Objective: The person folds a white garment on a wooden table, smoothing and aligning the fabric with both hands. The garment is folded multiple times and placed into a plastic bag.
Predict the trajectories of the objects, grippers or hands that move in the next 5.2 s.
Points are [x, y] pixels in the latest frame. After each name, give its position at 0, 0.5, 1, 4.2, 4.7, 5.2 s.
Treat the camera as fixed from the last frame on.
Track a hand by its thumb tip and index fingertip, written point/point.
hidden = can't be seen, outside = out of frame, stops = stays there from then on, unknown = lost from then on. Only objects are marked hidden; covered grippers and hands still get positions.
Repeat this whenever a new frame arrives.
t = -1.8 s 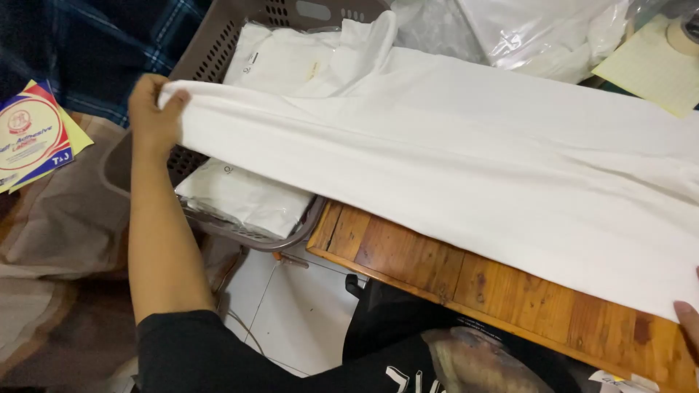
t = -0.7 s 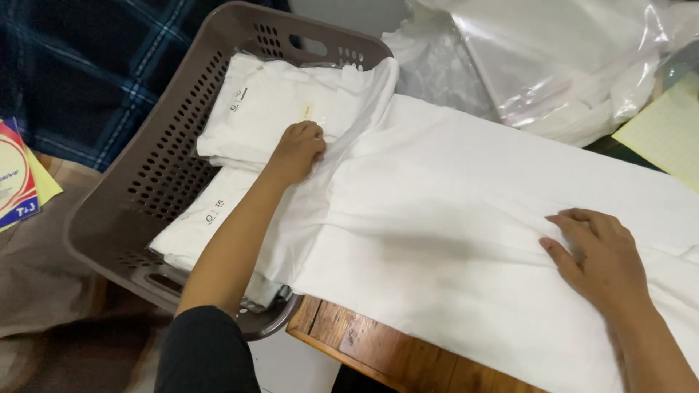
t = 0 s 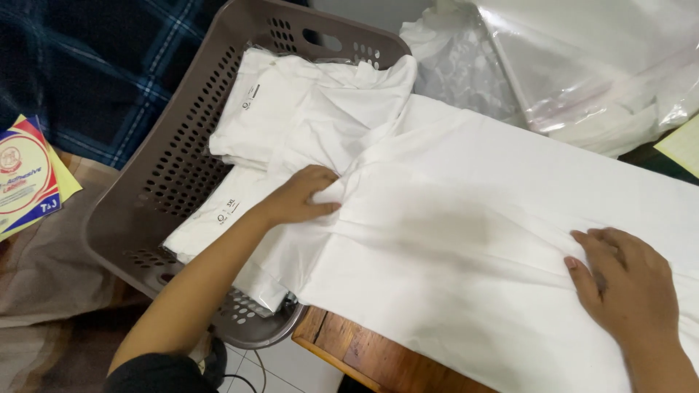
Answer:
white T-shirt: [491, 251] [493, 248] [494, 248] [489, 244] [508, 276] [518, 283]
left hand: [338, 207]/[343, 192] [306, 177]/[269, 207] [259, 139]/[257, 137] [167, 181]/[175, 193] [405, 351]/[429, 329] [308, 302]/[339, 273]
right hand: [575, 259]/[577, 236] [575, 263]/[576, 235] [585, 262]/[596, 244] outside outside/[508, 353] outside

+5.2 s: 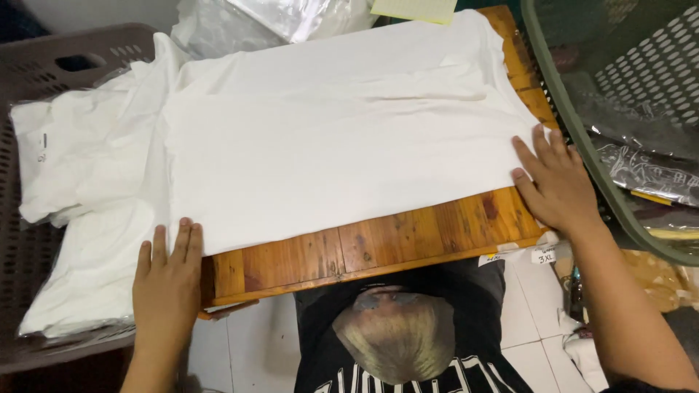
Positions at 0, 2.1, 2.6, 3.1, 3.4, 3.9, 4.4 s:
left hand: [185, 270]/[196, 227] [74, 289]/[70, 305] [62, 272]/[56, 267] [97, 285]/[83, 284] [89, 290]/[64, 301] [37, 276]/[34, 293] outside

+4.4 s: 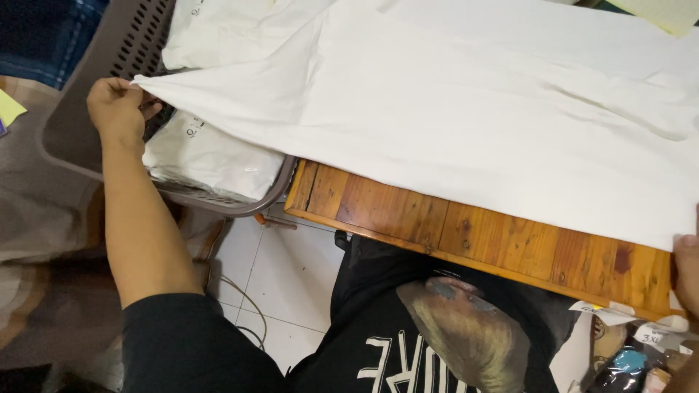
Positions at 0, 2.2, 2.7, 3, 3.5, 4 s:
white T-shirt: [459, 93] [455, 96] [461, 92] [469, 85] [469, 85] [485, 79]
left hand: [137, 94]/[132, 89] [104, 53]/[102, 56] [183, 116]/[179, 114] [207, 100]/[196, 94] [382, 65]/[380, 42] [392, 54]/[390, 26]
right hand: [688, 232]/[681, 203] outside unknown

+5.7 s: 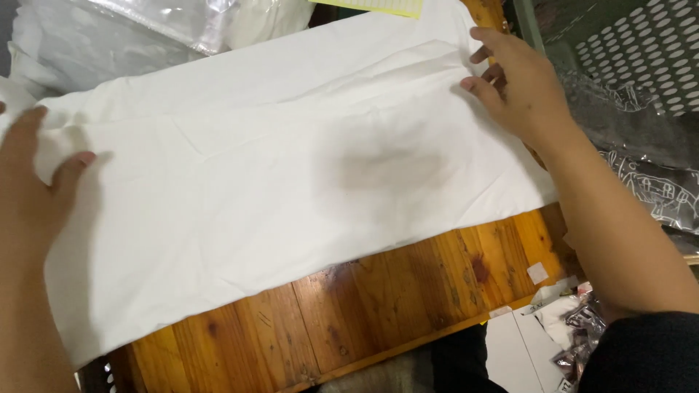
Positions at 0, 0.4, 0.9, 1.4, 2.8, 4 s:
white T-shirt: [251, 169] [238, 171] [239, 170] [244, 182] [248, 175] [274, 97]
left hand: [105, 165]/[63, 118] [329, 316]/[328, 246] [294, 330]/[306, 289] [77, 386]/[27, 318] [34, 383]/[45, 368] outside
right hand: [471, 82]/[474, 37] [490, 208]/[496, 153] [500, 228]/[504, 174] [544, 236]/[503, 187] [565, 206]/[553, 198] unknown

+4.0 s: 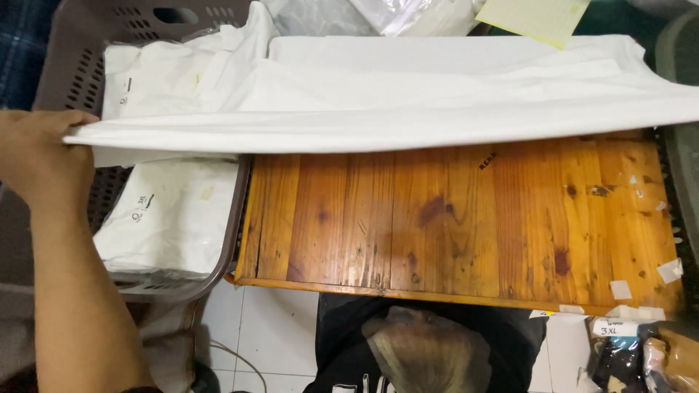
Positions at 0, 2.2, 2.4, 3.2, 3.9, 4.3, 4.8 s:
white T-shirt: [404, 96] [388, 142] [385, 147] [401, 148] [393, 144] [392, 151] [383, 147]

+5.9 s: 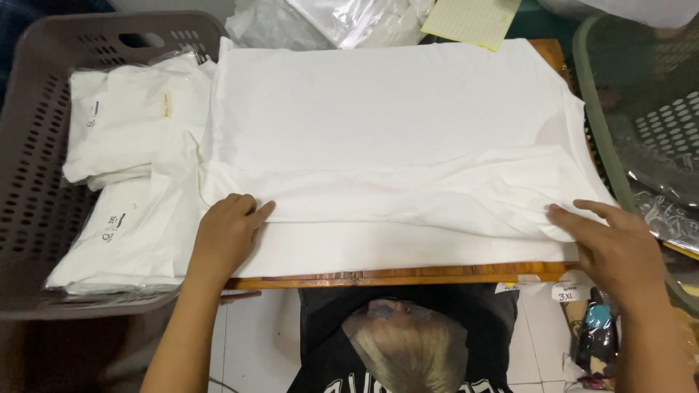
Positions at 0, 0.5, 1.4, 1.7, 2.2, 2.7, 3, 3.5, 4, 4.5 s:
white T-shirt: [366, 158] [360, 158] [350, 160] [353, 156] [350, 154] [348, 150] [351, 150] [359, 152] [377, 153] [382, 154]
left hand: [243, 220]/[270, 204] [257, 217]/[273, 191] [441, 245]/[450, 244] [435, 272]/[438, 258] [409, 177]/[405, 163] [385, 148]/[375, 148] [427, 191]/[436, 160] [348, 184]/[353, 157] [176, 211]/[183, 178] [189, 203]/[206, 167]
right hand: [580, 235]/[555, 212] [601, 243]/[575, 211] [559, 253]/[541, 245] [561, 272]/[540, 257] [541, 151]/[535, 147] [545, 135]/[558, 141] [502, 161]/[507, 136] [519, 170]/[514, 144] [515, 174]/[516, 144] [348, 228]/[332, 199]

